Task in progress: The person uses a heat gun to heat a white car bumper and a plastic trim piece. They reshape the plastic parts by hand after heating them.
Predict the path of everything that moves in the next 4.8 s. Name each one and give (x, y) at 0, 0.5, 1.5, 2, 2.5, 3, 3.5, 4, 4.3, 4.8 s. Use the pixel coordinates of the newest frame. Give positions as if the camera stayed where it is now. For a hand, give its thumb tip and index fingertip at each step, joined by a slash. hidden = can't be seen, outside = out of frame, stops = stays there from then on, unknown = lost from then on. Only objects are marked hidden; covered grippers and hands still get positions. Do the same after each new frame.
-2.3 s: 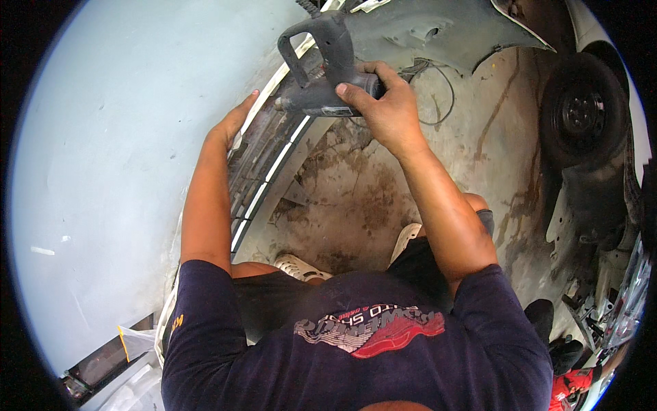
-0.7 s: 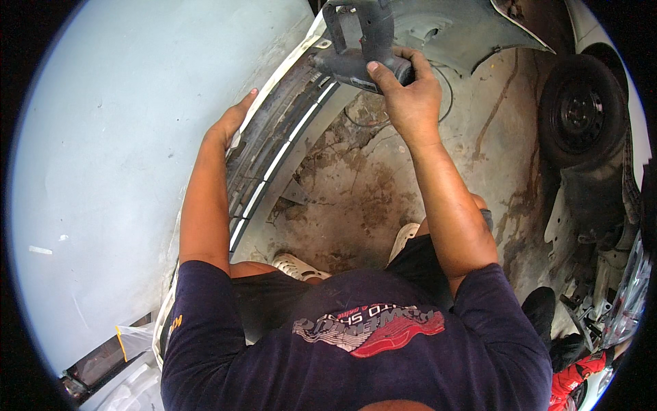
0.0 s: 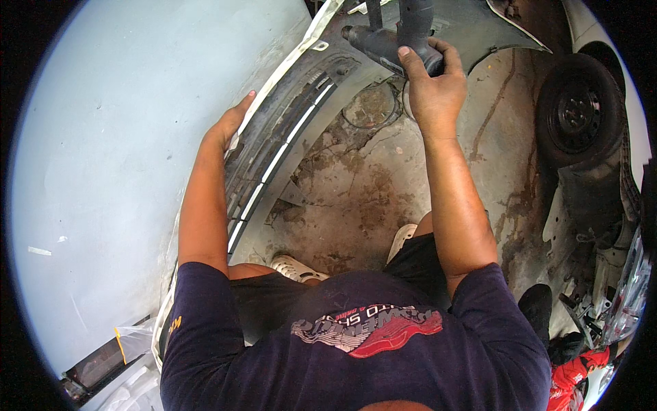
black corded heat gun: (400, 43) (407, 40) (389, 51) (367, 62) (360, 64) (346, 74) (344, 77) (325, 90) (321, 96) (325, 87)
white car bumper: (262, 142) (262, 141) (263, 142) (268, 139) (271, 138) (272, 136) (265, 139) (262, 143) (257, 153) (250, 160)
left hand: (255, 91)/(253, 109) (255, 92)/(255, 109) (257, 91)/(257, 107) (257, 92)/(257, 108) (260, 92)/(262, 109) (255, 90)/(262, 105) (251, 85)/(267, 96) (251, 91)/(256, 102) (255, 93)/(253, 108) (252, 91)/(251, 105)
right hand: (401, 52)/(426, 46) (409, 48)/(434, 44) (400, 53)/(419, 48) (378, 65)/(396, 56) (372, 70)/(389, 62) (362, 78)/(373, 71) (357, 85)/(370, 75) (340, 96)/(355, 82) (332, 100)/(350, 86) (332, 95)/(353, 81)

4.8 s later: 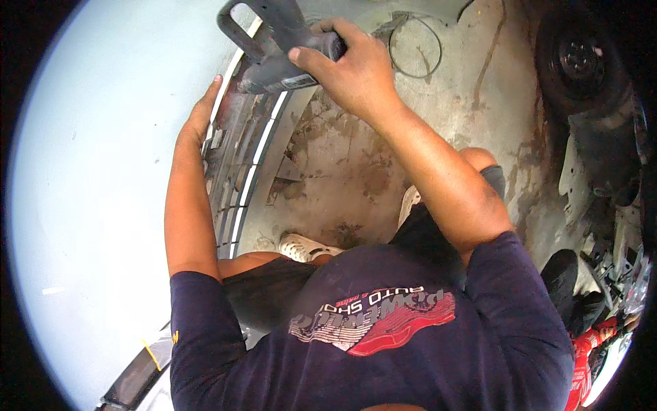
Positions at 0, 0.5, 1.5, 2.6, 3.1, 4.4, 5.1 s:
black corded heat gun: (285, 53) (278, 54) (282, 54) (288, 52) (316, 26) outside outside
white car bumper: (235, 146) (231, 150) (231, 148) (233, 147) (237, 133) (252, 109) (248, 117)
left hand: (220, 77)/(226, 90) (213, 76)/(222, 88) (214, 78)/(221, 95) (217, 75)/(224, 89) (222, 64)/(226, 74) outside outside/(268, 4)
right hand: (293, 59)/(317, 40) (288, 61)/(313, 49) (289, 63)/(314, 48) (304, 46)/(330, 29) (336, 16)/(363, 5) outside outside

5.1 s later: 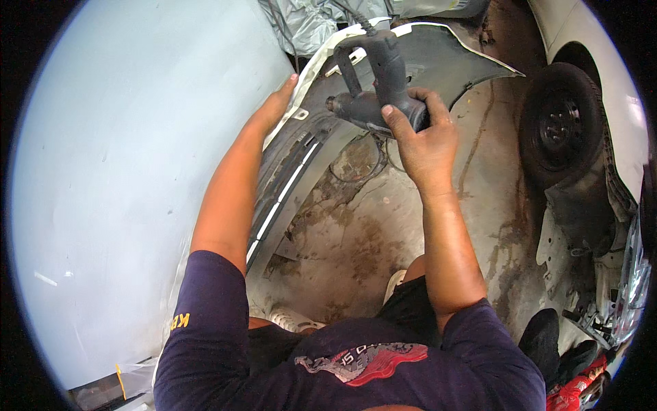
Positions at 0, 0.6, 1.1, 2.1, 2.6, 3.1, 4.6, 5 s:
black corded heat gun: (380, 99) (367, 107) (320, 146) (314, 181) (274, 240) (254, 263) (244, 261) (242, 261)
white car bumper: (261, 195) (261, 203) (237, 231) (266, 197) (272, 180) stops
left hand: (294, 77)/(291, 92) (279, 104)/(277, 120) (235, 189)/(236, 192) (233, 199)/(231, 207) (200, 245)/(199, 253) (190, 267)/(203, 280) (197, 285)/(204, 297) (197, 282)/(202, 293)
right hand: (387, 110)/(410, 98) (376, 121)/(398, 105) (334, 151)/(352, 136) (329, 185)/(335, 168) (289, 257)/(302, 230) (273, 280)/(282, 254) (264, 277)/(271, 251) (264, 275)/(270, 247)

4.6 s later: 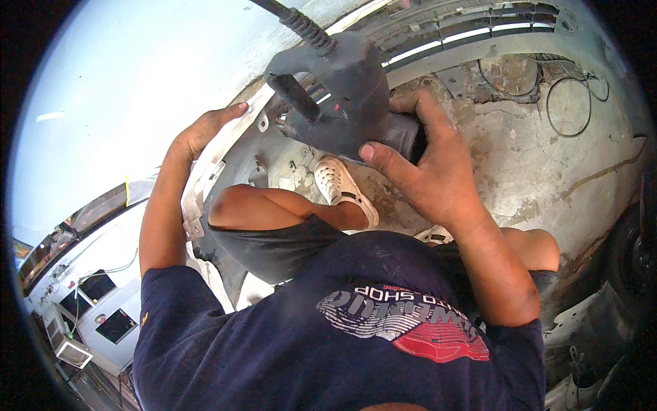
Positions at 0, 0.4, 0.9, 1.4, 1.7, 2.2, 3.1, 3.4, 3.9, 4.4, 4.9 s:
black corded heat gun: (343, 109) (341, 108) (349, 93) (334, 101) (340, 95) (433, 51) (499, 44) (484, 41) (555, 37) (576, 41) (579, 43)
white car bumper: (417, 29) (418, 27) (422, 25) (414, 30) (417, 16) (391, 24) (393, 26) (385, 28) (391, 22) stops
left hand: (247, 107)/(250, 122) (248, 104)/(250, 116) (205, 179)/(202, 153) (202, 163)/(208, 154) (212, 172)/(212, 159) (223, 174)/(224, 155) (216, 173)/(217, 154) (211, 172)/(213, 154) stops
right hand: (365, 150)/(392, 116) (367, 147)/(395, 109) (369, 131)/(397, 95) (365, 138)/(388, 101) (370, 131)/(388, 92) (441, 90)/(467, 62) (498, 74)/(519, 60) (490, 77)/(510, 60) (548, 66)/(569, 62) (567, 65)/(590, 69) (571, 68)/(594, 72)

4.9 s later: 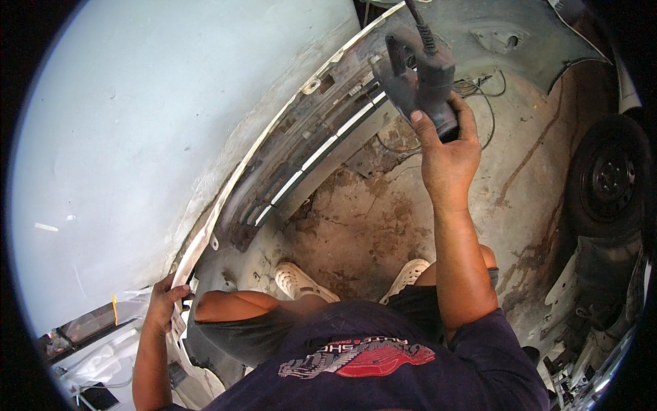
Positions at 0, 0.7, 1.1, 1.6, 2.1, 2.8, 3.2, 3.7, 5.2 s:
black corded heat gun: (419, 84) (362, 118) (320, 148) (292, 195) (295, 185) (343, 116) (323, 129) (304, 147) (311, 142)
left hand: (185, 288)/(187, 278) (186, 289)/(186, 276) (186, 288)/(186, 275) (186, 287)/(185, 275) (181, 281)/(183, 267) (213, 216)/(220, 199) (218, 211)/(228, 187) stops
right hand: (415, 116)/(443, 98) (368, 150)/(391, 121) (336, 180)/(354, 143) (305, 219)/(316, 177) (303, 211)/(316, 169) (345, 151)/(374, 121) (331, 165)/(357, 132) (314, 180)/(336, 144) (324, 177)/(348, 139)

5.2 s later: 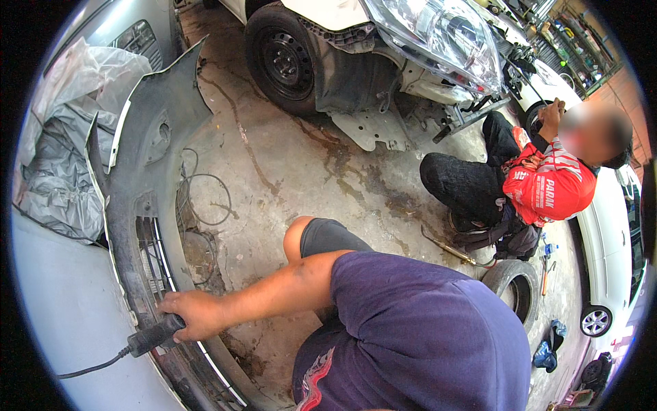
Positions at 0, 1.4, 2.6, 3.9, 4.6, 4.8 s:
black corded heat gun: (157, 335) (173, 360) (157, 302) (147, 245) (185, 358) (187, 367)
white car bumper: (168, 341) (167, 335) (167, 328) (171, 344) (181, 349) (175, 352)
left hand: outside/(201, 406) outside/(199, 403) outside/(193, 403) (217, 409)/(195, 393) (171, 383)/(187, 375) (162, 367)/(174, 356)
right hand: (183, 339)/(164, 311) (200, 362)/(178, 339) (173, 310)/(158, 281) (162, 252)/(158, 228) (202, 359)/(185, 337) (207, 366)/(189, 344)

